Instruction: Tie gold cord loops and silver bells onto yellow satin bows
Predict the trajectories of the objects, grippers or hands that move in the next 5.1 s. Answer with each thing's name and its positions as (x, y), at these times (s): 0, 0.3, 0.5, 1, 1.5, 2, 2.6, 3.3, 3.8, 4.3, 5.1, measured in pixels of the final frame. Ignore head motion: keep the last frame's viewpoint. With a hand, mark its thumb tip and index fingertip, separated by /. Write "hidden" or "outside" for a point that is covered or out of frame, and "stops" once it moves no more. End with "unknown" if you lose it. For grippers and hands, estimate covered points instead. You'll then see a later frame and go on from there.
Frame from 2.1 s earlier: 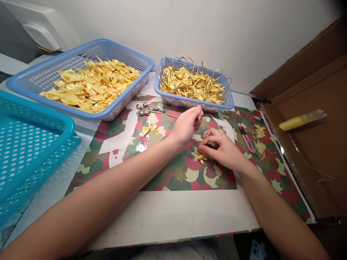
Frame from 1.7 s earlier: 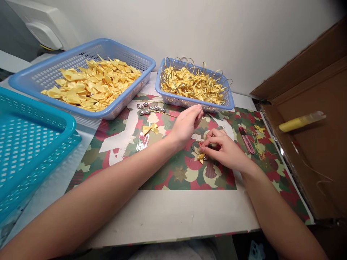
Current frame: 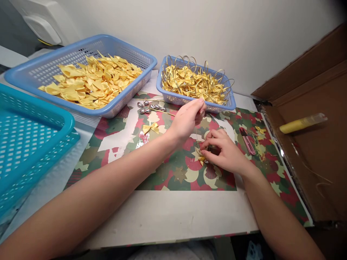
pink thread snips: (247, 142) (247, 142) (247, 142) (247, 142) (247, 142) (247, 142) (247, 142) (247, 142) (247, 142) (246, 135) (215, 155)
thin gold cord piece: (200, 133) (200, 131) (200, 132) (199, 141) (207, 142) (209, 143) (208, 143) (206, 144) (201, 142) stops
left hand: (203, 98)/(200, 114) (201, 95)/(198, 111) (200, 96)/(198, 111) (203, 98)/(196, 115) (204, 153)/(205, 152) (203, 150)/(204, 151) (204, 151)/(204, 151) (199, 148)/(201, 148) stops
right hand: (202, 150)/(203, 153) (203, 151)/(205, 156) (204, 153)/(205, 158) (207, 156)/(208, 160) (207, 155)/(209, 160) (208, 154)/(210, 160) (211, 153)/(209, 158) (209, 156)/(210, 161) (247, 140)/(254, 139) (243, 138)/(250, 143) (217, 159)/(226, 165)

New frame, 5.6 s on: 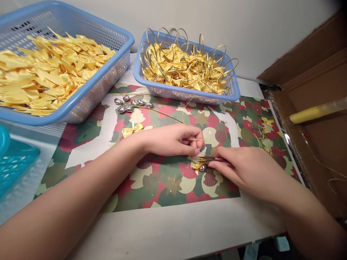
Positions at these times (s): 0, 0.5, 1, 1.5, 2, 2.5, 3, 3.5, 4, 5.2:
yellow satin bow with silver bell and loop: (198, 166) (197, 167) (200, 166) (200, 166) (218, 172) (226, 153) (223, 151) (223, 151) (225, 151) (225, 160)
pink thread snips: (214, 162) (212, 162) (231, 145) (223, 139) (235, 138) stops
thin gold cord piece: (198, 141) (198, 141) (195, 138) (178, 121) (167, 118) stops
left hand: (198, 154)/(197, 151) (196, 155)/(198, 153) (194, 144)/(195, 141) (175, 138)/(165, 137) (222, 170)/(217, 162) (238, 153)/(222, 151) (232, 155)/(225, 156) (229, 153)/(219, 159) (220, 158)/(211, 171) (233, 165)/(224, 157)
right hand: (210, 164)/(226, 169) (208, 161)/(224, 166) (225, 145)/(229, 149) (211, 146)/(214, 142) (215, 161)/(211, 164) (239, 163)/(240, 167) (232, 156)/(230, 159) (241, 157)/(240, 169) (239, 157)/(237, 168) (238, 159)/(236, 167)

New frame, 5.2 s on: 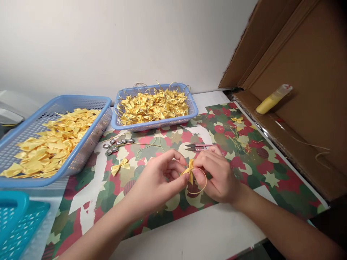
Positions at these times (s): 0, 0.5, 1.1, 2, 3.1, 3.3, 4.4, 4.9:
yellow satin bow with silver bell and loop: (190, 171) (191, 171) (191, 172) (186, 160) (187, 162) (185, 161) (189, 164) (189, 164)
pink thread snips: (200, 147) (200, 147) (200, 147) (200, 153) (208, 144) (206, 157) (208, 163) (208, 161)
left hand: (192, 174)/(185, 170) (192, 173)/(185, 164) (191, 176)/(193, 174) (185, 164)/(185, 163) (183, 166)/(180, 167) (184, 164)/(184, 161) (185, 169)/(189, 157) (183, 169)/(190, 158)
right hand: (196, 168)/(197, 174) (202, 166)/(199, 174) (201, 165)/(195, 161) (200, 154)/(198, 154) (209, 146)/(203, 145) (205, 158)/(202, 157) (199, 164)/(203, 162) (198, 164)/(202, 161)

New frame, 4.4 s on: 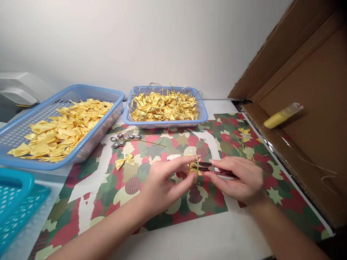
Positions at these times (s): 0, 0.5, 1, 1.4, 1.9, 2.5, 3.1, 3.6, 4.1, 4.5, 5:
yellow satin bow with silver bell and loop: (195, 168) (194, 168) (194, 168) (194, 168) (182, 173) (159, 99) hidden hidden hidden hidden hidden
pink thread snips: (215, 170) (215, 168) (214, 171) (215, 172) (215, 149) (202, 151) (213, 151) stops
thin gold cord piece: (152, 145) (152, 145) (152, 145) (152, 145) (152, 145) (152, 145) (152, 145) (155, 170) (166, 178) (162, 184) (176, 167)
left hand: (192, 173)/(198, 161) (191, 172)/(200, 162) (192, 172)/(199, 160) (192, 171)/(198, 160) (183, 168)/(185, 171) (155, 94)/(159, 95) (147, 166)/(151, 157) (171, 239)/(174, 203) (150, 223)/(157, 218) (148, 188)/(151, 173) (175, 165)/(168, 177)
right hand: (207, 170)/(213, 167) (206, 169)/(210, 166) (208, 171)/(209, 169) (207, 171)/(208, 171) (211, 151)/(215, 148) (200, 151)/(202, 151) (187, 161)/(185, 158) (154, 168)/(160, 168) (157, 157)/(156, 159) (154, 162)/(159, 168) (176, 162)/(175, 158)

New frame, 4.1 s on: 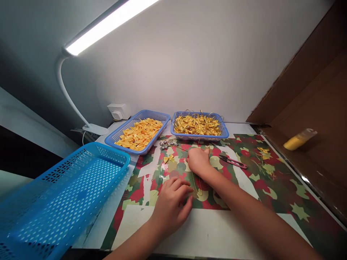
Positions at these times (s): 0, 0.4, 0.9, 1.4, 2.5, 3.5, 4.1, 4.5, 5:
thin gold cord piece: (195, 178) (195, 176) (206, 164) (207, 163) (212, 168) (208, 167) (208, 171) stops
left hand: (189, 196)/(194, 195) (190, 171)/(190, 164) (207, 160)/(201, 170) (206, 162)/(199, 172) (211, 170)/(213, 175) (204, 168)/(203, 175) (205, 172)/(200, 178) (205, 173)/(199, 177) (202, 170)/(197, 175)
right hand: (189, 159)/(189, 161) (192, 157)/(195, 163) (208, 158)/(205, 159) (213, 162)/(211, 159) (215, 167)/(213, 170) (213, 169)/(215, 171) (212, 171)/(214, 173) stops

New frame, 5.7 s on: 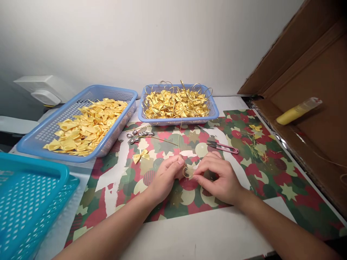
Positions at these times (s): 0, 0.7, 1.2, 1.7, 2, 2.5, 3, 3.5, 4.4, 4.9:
thin gold cord piece: (188, 173) (187, 173) (187, 169) (187, 168) (186, 169) (186, 169) (187, 170) (185, 169) (187, 162) (185, 164)
left hand: (184, 158)/(175, 172) (186, 158)/(179, 173) (184, 156)/(176, 169) (183, 155)/(174, 169) (184, 155)/(176, 168) (182, 153)/(173, 167) (183, 154)/(174, 168) (181, 152)/(172, 166) (183, 153)/(174, 167) (183, 155)/(175, 168)
right hand: (194, 174)/(198, 180) (189, 173)/(192, 177) (194, 174)/(198, 173) (189, 169)/(192, 165) (190, 168)/(192, 165) (191, 170)/(194, 165) (190, 168)/(193, 164) (191, 176)/(191, 170) (191, 165)/(192, 170) (190, 167)/(191, 162)

